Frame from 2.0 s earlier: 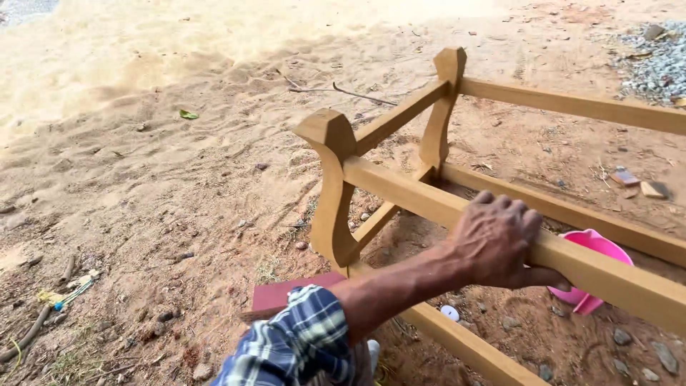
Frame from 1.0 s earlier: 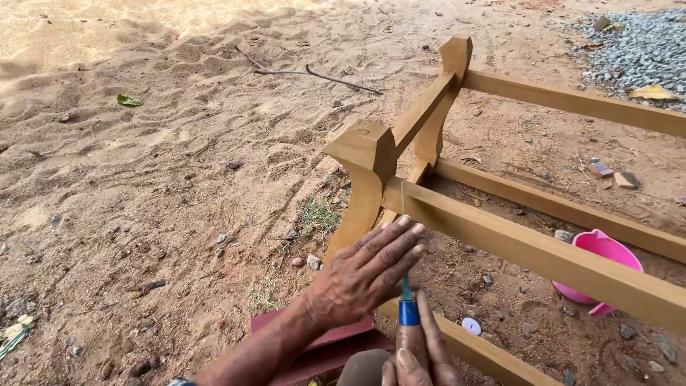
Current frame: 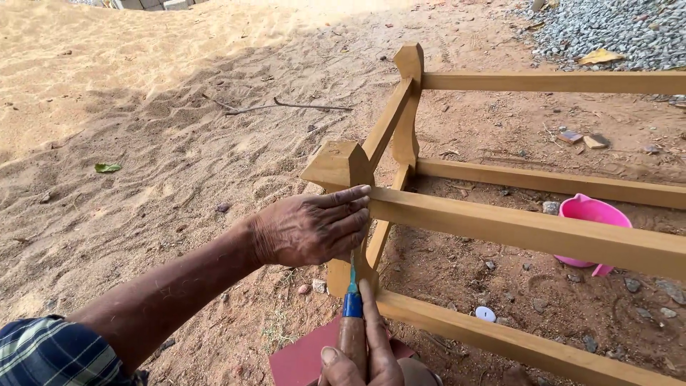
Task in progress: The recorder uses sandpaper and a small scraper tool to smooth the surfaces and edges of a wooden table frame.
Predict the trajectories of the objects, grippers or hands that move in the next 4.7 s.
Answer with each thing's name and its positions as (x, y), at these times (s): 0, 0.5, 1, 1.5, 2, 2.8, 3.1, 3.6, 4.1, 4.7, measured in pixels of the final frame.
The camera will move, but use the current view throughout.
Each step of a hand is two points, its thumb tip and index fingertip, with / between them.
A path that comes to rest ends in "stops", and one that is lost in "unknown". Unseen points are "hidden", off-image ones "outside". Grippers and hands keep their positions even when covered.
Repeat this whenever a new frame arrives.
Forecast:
wooden-handled chisel scraper: (353, 300) (354, 287) (359, 308) (362, 288) (343, 289) (341, 165) (350, 122) (344, 105) (346, 112) (358, 112)
left hand: (349, 240)/(366, 221) (349, 233)/(363, 212) (355, 269)/(364, 219) (362, 255)/(368, 209) (357, 252)/(367, 212) (365, 187)/(366, 171) (375, 161)/(370, 145) (375, 163)/(364, 148) (374, 171)/(366, 150) (379, 174)/(371, 153)
right hand: (333, 352)/(366, 286) (334, 325)/(365, 263) (342, 348)/(369, 279) (344, 326)/(369, 259) (323, 308)/(362, 256) (337, 219)/(330, 91) (322, 106)/(325, 53) (319, 86)/(322, 34) (321, 90)/outside (341, 91)/(353, 6)

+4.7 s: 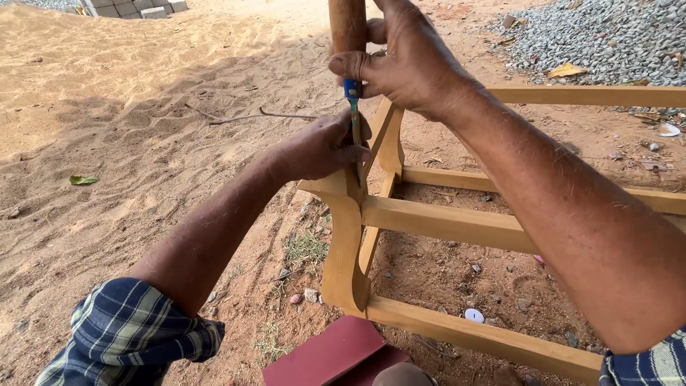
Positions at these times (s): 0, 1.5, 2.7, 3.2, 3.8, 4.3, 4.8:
wooden-handled chisel scraper: (352, 88) (378, 90) (382, 103) (390, 90) (381, 101) stops
left hand: (370, 154)/(363, 134) (381, 154)/(373, 134) (382, 165)/(372, 144) (385, 164)/(375, 142) stops
right hand: (335, 66)/outside (368, 73)/(386, 3) (368, 83)/(387, 7) (384, 68)/(401, 4) (369, 78)/(389, 4) (371, 85)/(386, 11) (375, 83)/(389, 24)

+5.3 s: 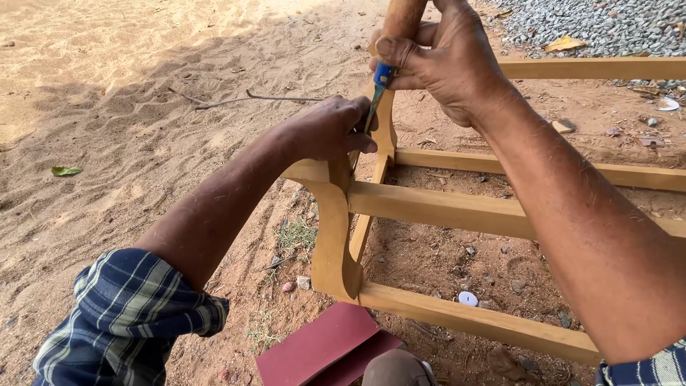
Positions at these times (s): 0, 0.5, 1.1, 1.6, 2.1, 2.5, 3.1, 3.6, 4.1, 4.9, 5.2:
wooden-handled chisel scraper: (384, 73) (393, 68) (372, 83) (364, 86) (355, 92) (359, 92) (435, 85) (463, 325) (426, 258) (423, 237) (429, 247)
left hand: (376, 149)/(368, 127) (382, 144)/(374, 127) (371, 159)/(363, 133) (366, 156)/(362, 133) (363, 161)/(360, 137) (363, 160)/(361, 139) (345, 106)/(325, 101) (331, 292)/(302, 274) (382, 265)/(330, 223) (387, 245)/(337, 207) (390, 251)/(339, 215)
right hand: (383, 50)/outside (393, 42)/outside (365, 59)/outside (352, 58)/outside (346, 65)/outside (343, 74)/(362, 19) (508, 110)/(487, 94) (490, 329)/(494, 307) (458, 298)/(454, 258) (460, 278)/(450, 235) (461, 284)/(451, 247)

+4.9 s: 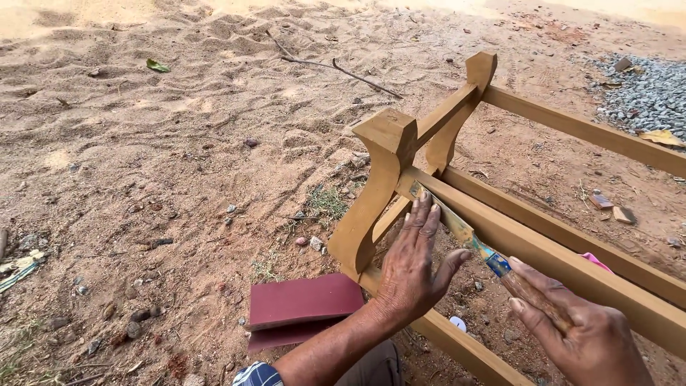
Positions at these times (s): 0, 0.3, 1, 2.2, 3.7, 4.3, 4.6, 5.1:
wooden-handled chisel scraper: (495, 263) (498, 273) (476, 264) (457, 268) (362, 258) (355, 295) (370, 248) (361, 258)
left hand: (465, 255)/(432, 205) (465, 261)/(431, 212) (455, 256)/(416, 207) (437, 248)/(407, 203) (397, 237)/(399, 206) (387, 276)/(382, 242) (395, 230)/(391, 187) (397, 231)/(399, 199)
right hand: (516, 310)/(521, 271) (516, 316)/(520, 281) (496, 306)/(502, 275) (469, 318)/(475, 278) (363, 229)/(378, 215) (388, 264)/(379, 242) (367, 215)/(391, 192) (371, 226)/(392, 208)

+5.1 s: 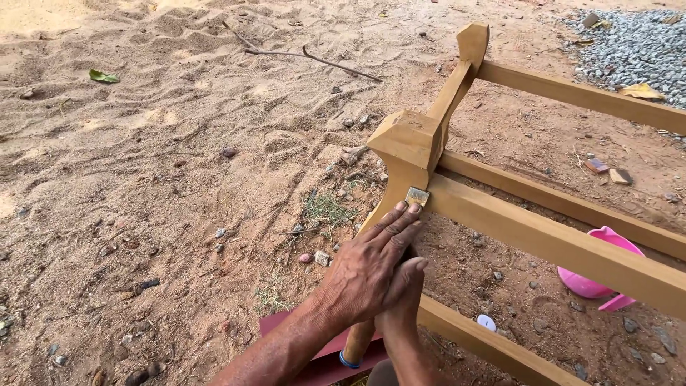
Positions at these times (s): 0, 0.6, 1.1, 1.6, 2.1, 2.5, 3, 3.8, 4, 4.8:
wooden-handled chisel scraper: (377, 289) (385, 301) (417, 315) (457, 332) (527, 290) (588, 277) (485, 271) (482, 238) (434, 219) (442, 250)
left hand: (421, 262)/(416, 220) (434, 272)/(412, 212) (397, 321)/(383, 309) (393, 202)/(379, 148) (427, 208)/(415, 133) (353, 144)/(332, 137) (441, 270)/(406, 223) (451, 255)/(410, 205) (407, 227)/(368, 185) (402, 247)/(378, 202)
right hand: (383, 250)/(402, 224) (399, 245)/(395, 223) (375, 311)/(367, 314) (461, 309)/(448, 277) (515, 270)/(511, 205) (570, 259)/(519, 218) (485, 279)/(482, 241) (488, 255)/(483, 221) (441, 234)/(437, 203) (428, 265)/(420, 209)

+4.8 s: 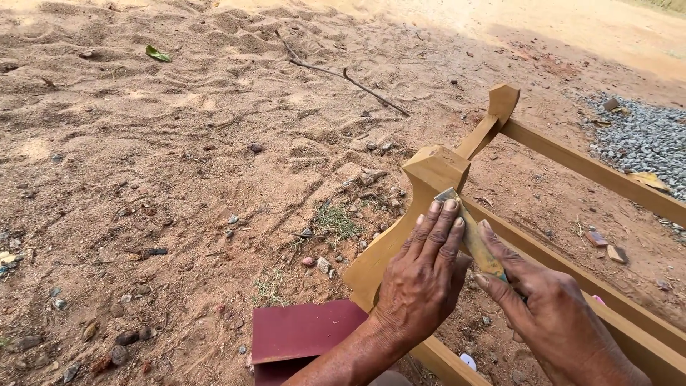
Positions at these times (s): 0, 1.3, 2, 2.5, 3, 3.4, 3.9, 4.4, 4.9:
wooden-handled chisel scraper: (495, 273) (482, 261) (480, 265) (546, 278) outside outside outside outside outside
folded maroon sandpaper sheet: (302, 338) (302, 338) (302, 338) (302, 338) (302, 338) (302, 338) (302, 338) (379, 369) (312, 361)
left hand: (467, 262)/(454, 219) (451, 244)/(440, 203) (450, 243)/(443, 202) (461, 209)/(461, 152) (411, 278)/(399, 238) (397, 347)/(387, 303) (394, 340)/(399, 321) outside/(365, 360) outside
right hand: (480, 284)/(481, 234) (460, 267)/(468, 220) (459, 269)/(468, 211) (530, 242)/(547, 198) (490, 379)/(477, 369) outside outside stops

